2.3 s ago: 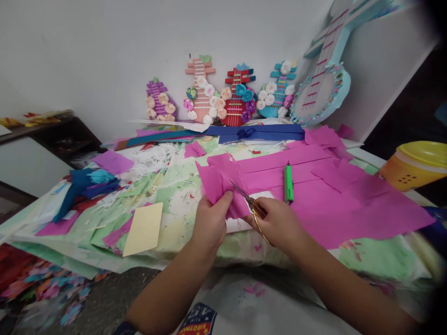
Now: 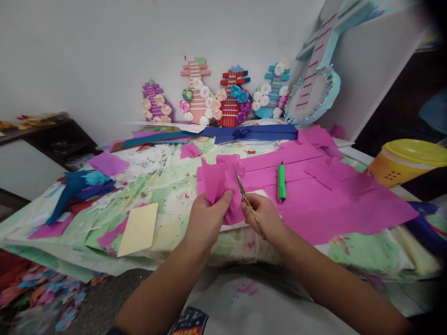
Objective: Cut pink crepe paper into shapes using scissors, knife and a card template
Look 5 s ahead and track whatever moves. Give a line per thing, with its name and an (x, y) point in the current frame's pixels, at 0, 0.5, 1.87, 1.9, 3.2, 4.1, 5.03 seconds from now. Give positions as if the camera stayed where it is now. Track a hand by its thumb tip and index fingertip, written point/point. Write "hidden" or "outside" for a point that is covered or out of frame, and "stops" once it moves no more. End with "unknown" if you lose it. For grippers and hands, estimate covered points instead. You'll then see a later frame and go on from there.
gold-handled scissors: (245, 198) (246, 198) (251, 195) (251, 195) (161, 217) (185, 178) (256, 192)
small folded pink crepe paper piece: (221, 183) (228, 187) (229, 192) (229, 192) (141, 222) (156, 208) (231, 188)
left hand: (232, 190)/(230, 192) (239, 194)/(236, 206) (239, 198)/(237, 207) (239, 198)/(237, 206) (140, 229)/(140, 225) (155, 211)/(155, 206) (243, 191)/(242, 189)
right hand: (234, 206)/(245, 212) (231, 206)/(235, 203) (241, 202)/(245, 206) (241, 202)/(245, 207) (146, 234)/(168, 236) (174, 178)/(179, 196) (241, 204)/(250, 203)

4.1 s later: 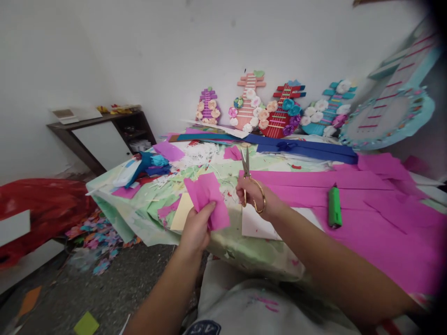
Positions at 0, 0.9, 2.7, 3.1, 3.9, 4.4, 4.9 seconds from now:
gold-handled scissors: (248, 178) (317, 210) hidden outside (323, 191) (395, 171) outside
green utility knife: (335, 206) (335, 206) (335, 206) (335, 206) (327, 213) (377, 192) outside
large pink crepe paper sheet: (370, 217) (370, 217) (370, 217) (370, 217) (370, 217) (335, 211) (312, 214)
small folded pink crepe paper piece: (207, 198) (278, 198) hidden (395, 173) stops
flat pink crepe paper offcut: (397, 210) (397, 210) hidden hidden hidden hidden (354, 207)
left hand: (216, 201)/(213, 196) (309, 205)/(303, 202) (268, 201)/(268, 193) (266, 197)/(260, 179) (260, 199)/(254, 185) (241, 189)/(241, 189) (250, 175)/(245, 176)
right hand: (241, 176)/(237, 193) (300, 217)/(307, 220) unknown

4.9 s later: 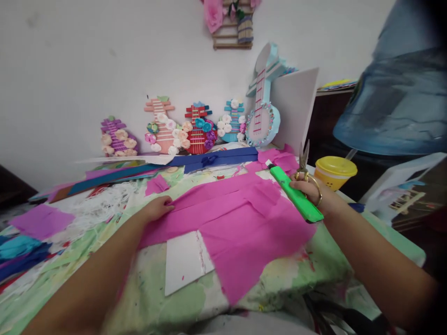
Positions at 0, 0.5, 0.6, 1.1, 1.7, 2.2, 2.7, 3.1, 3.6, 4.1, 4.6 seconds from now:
gold-handled scissors: (304, 173) (305, 189) (301, 188) (345, 216) (330, 205) (273, 188) (260, 186) (188, 205) (181, 202) (195, 194) (250, 200)
green utility knife: (294, 194) (295, 210) (288, 208) (330, 238) (307, 215) (268, 201) (261, 207) (233, 208) stops
large pink crepe paper sheet: (234, 221) (209, 228) (204, 229) stops
flat pink crepe paper offcut: (260, 199) (238, 206) (233, 208) (258, 176) (286, 192) stops
right hand: (287, 185)/(295, 186) (289, 199)/(298, 202) (285, 198)/(293, 201) (327, 229)/(327, 231) (305, 216)/(313, 216) (270, 195)/(275, 195) (255, 194)/(265, 195) (181, 219)/(193, 207) (172, 221)/(190, 209) (188, 203)/(201, 193) (245, 210)/(259, 211)

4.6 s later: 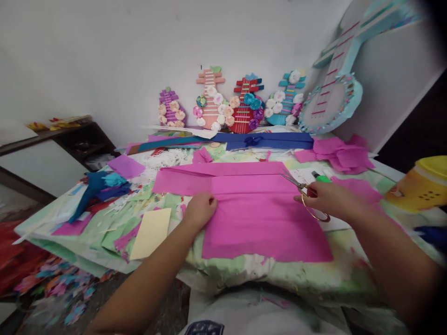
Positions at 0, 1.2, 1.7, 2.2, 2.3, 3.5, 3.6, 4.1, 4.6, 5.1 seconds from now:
gold-handled scissors: (303, 189) (330, 219) stops
green utility knife: (322, 180) (339, 176) (248, 171) hidden hidden (225, 163) (224, 164) (225, 164) (228, 170) (238, 180)
pale yellow card template: (151, 233) (151, 233) (151, 233) (151, 233) (151, 233) (151, 233) (151, 233) (154, 234) (152, 242) (164, 238)
left hand: (214, 200)/(214, 205) (213, 219)/(206, 232) (256, 180)/(262, 195) (273, 232)/(284, 245) (279, 233)/(293, 249) (220, 216)/(215, 204) (221, 217)/(217, 204) (147, 238)/(125, 233) (142, 252)/(137, 248) (140, 237)/(133, 235)
right hand: (296, 197)/(312, 202) (339, 189)/(339, 173) (262, 155)/(251, 157) (242, 206)/(242, 174) (236, 208)/(239, 180) (217, 188)/(218, 181) (217, 187)/(218, 181) (218, 182)/(220, 176) (221, 174)/(219, 177) (228, 176)/(225, 164)

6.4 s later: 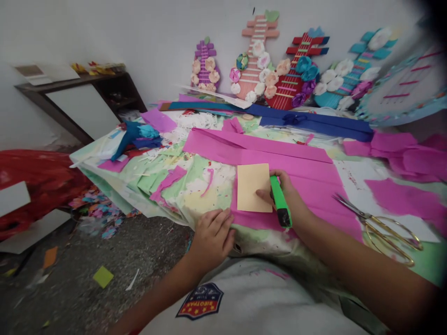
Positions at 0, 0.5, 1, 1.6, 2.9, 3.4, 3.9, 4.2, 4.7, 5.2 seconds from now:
green utility knife: (280, 200) (282, 202) (282, 208) (277, 197) (262, 210) (264, 210) (258, 210) stops
pale yellow card template: (254, 188) (256, 190) (255, 192) (255, 193) (249, 194) (251, 194) (248, 194) (247, 196) stops
left hand: (231, 231)/(236, 218) (235, 235)/(237, 216) (235, 237)/(236, 216) (244, 234)/(241, 211) (242, 230)/(238, 209) (243, 194)/(241, 187) (235, 190)/(243, 183) (236, 192)/(242, 185) (237, 192)/(242, 185) (234, 209)/(241, 186)
right hand: (259, 193)/(269, 177) (261, 193)/(272, 179) (260, 196)/(272, 182) (267, 188)/(276, 177) (250, 205)/(246, 183) (252, 206)/(247, 184) (249, 204)/(244, 182) (250, 203)/(244, 183) (250, 206)/(242, 186) (251, 201)/(244, 183)

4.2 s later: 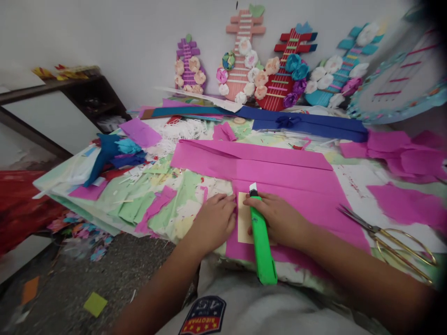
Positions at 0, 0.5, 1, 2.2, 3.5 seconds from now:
left hand: (235, 214)/(240, 205) (236, 214)/(240, 204) (234, 236)/(239, 206) (237, 243)/(238, 206) (234, 249)/(238, 216)
right hand: (251, 228)/(243, 204) (251, 232)/(241, 207) (252, 224)/(243, 203) (261, 224)/(245, 202) (260, 223)/(245, 202)

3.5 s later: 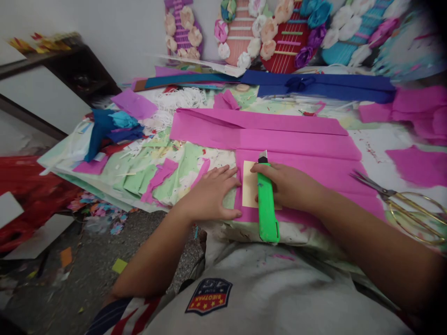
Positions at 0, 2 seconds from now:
green utility knife: (266, 200) (332, 155)
pale yellow card template: (253, 184) (263, 185)
left hand: (239, 215)/(243, 185) (252, 198)/(250, 191)
right hand: (266, 190)/(250, 170) (298, 142)/(291, 131)

